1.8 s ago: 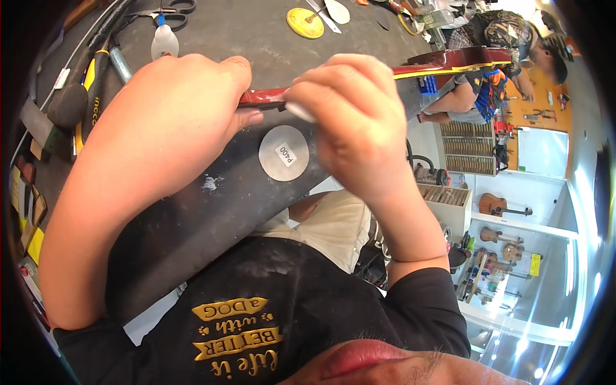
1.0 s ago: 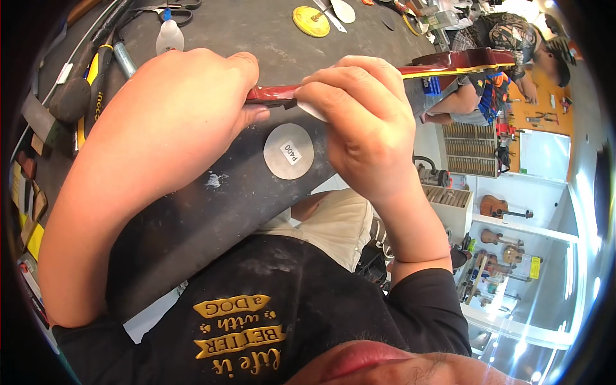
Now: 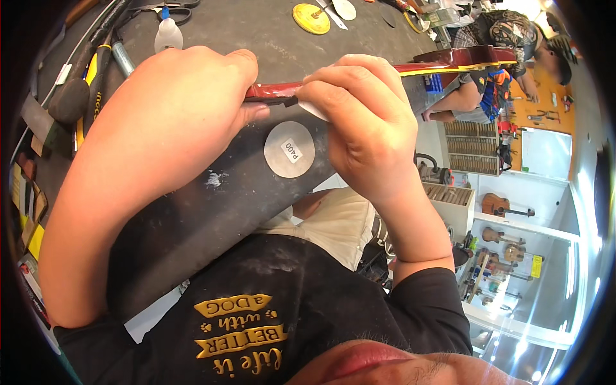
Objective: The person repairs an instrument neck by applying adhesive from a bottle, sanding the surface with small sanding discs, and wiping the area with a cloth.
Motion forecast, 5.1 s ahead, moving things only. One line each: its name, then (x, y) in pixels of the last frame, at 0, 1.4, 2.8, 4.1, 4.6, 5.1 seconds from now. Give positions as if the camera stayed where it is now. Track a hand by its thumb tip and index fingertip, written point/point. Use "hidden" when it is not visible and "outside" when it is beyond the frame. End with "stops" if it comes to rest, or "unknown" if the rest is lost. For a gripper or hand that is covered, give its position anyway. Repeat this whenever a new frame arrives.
red guitar with yellow-taped neck: (405, 69) (411, 68) (400, 68) (387, 67) (336, 77) (337, 73)
white sanding disc: (314, 110) (329, 96) (320, 114) (354, 136) stops
white glue bottle with blue tip: (168, 35) (168, 35) (168, 35) (168, 35) (168, 35) (180, 23)
left hand: (246, 109)/(219, 89) (247, 108)/(219, 89) (246, 108)/(220, 88) (242, 112)/(211, 94) (138, 30)/(136, 13) (181, 35)/(181, 17)
right hand: (330, 106)/(315, 91) (347, 102)/(317, 82) (338, 108)/(311, 90) (497, 43)/(499, 39) (484, 35)/(484, 34) (490, 38)/(487, 43)

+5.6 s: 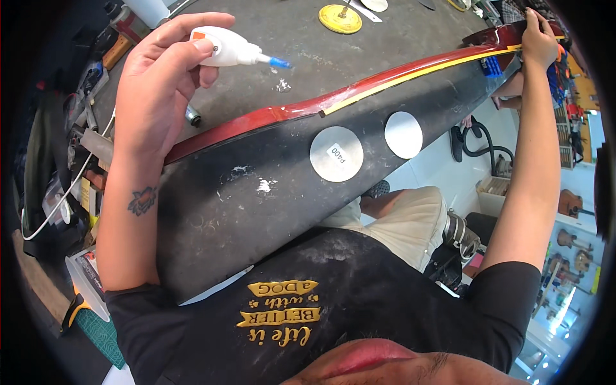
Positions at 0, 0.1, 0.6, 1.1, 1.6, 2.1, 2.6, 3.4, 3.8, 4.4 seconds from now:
white glue bottle with blue tip: (227, 48) (226, 54) (237, 56) (238, 57) (245, 53) (203, 28) (215, 53) (217, 60) stops
left hand: (203, 47)/(232, 21) (202, 48)/(230, 24) (217, 52)/(239, 26) (217, 54)/(239, 27) (225, 51)/(243, 29) (192, 41)/(209, 17) (223, 60)/(222, 42) (261, 109)/(268, 63) (275, 130)/(279, 80) (275, 131)/(278, 91)

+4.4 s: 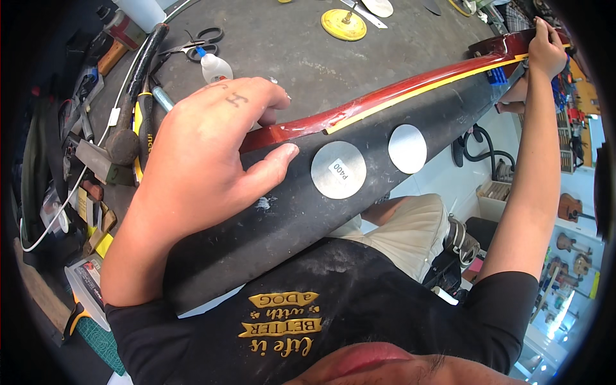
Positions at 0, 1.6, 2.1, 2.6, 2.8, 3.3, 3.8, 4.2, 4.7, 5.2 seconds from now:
red guitar with yellow-taped neck: (400, 89) (398, 86) (398, 88) (402, 90) (400, 86) (432, 74) (432, 72) (445, 68) (423, 77) (443, 74)
grey P400 sanding disc: (338, 170) (338, 170) (338, 170) (338, 170) (333, 173) (352, 98) (356, 94) (349, 103) (358, 105) (370, 92)
left hand: (275, 147)/(278, 106) (277, 180)/(330, 117) (275, 157)/(276, 121) (274, 139)/(250, 118) (270, 137)/(246, 116) (277, 142)/(255, 117) stops

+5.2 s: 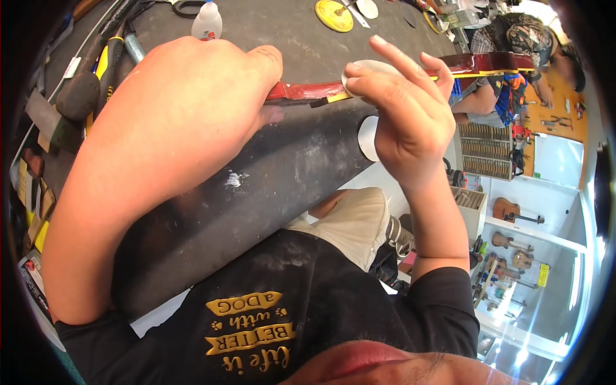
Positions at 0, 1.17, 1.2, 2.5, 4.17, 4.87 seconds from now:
red guitar with yellow-taped neck: (430, 75) (433, 72) (433, 72) (406, 74) (416, 74) (420, 73)
grey P400 sanding disc: (364, 77) (332, 92) (339, 87) (311, 104) (329, 106) (326, 96)
right hand: (371, 100)/(345, 94) (358, 108)/(336, 96) (357, 109)/(335, 98) (345, 111)/(319, 104) (365, 101)/(337, 97) (355, 106)/(331, 101)

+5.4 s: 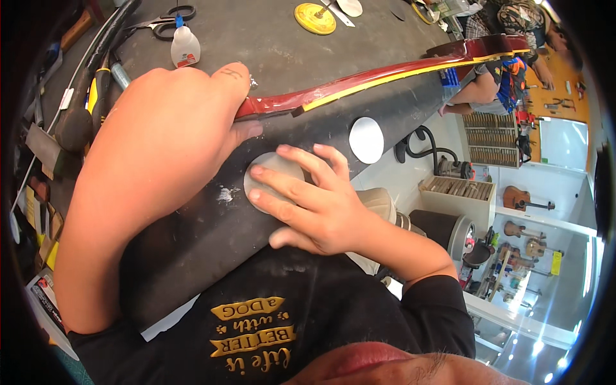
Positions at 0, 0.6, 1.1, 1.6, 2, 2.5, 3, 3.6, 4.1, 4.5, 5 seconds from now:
red guitar with yellow-taped neck: (371, 78) (375, 76) (408, 64) (404, 66) (406, 66) (415, 62) (410, 63) (414, 61) (411, 65) (411, 66) (388, 73)
white sanding disc: (367, 141) (371, 125) (343, 87) (330, 89) (325, 91) (323, 85) (320, 91) (322, 80) (317, 99) (318, 93) (318, 113)
right hand: (280, 223)/(269, 192) (388, 143)/(381, 130) (350, 116)/(341, 89) (344, 100)/(332, 88) (343, 108)/(332, 90) (346, 101)/(332, 86) (339, 110)/(329, 97) (341, 102)/(328, 89) (342, 98)/(326, 94) (335, 110)/(325, 106) (335, 127)/(330, 116)

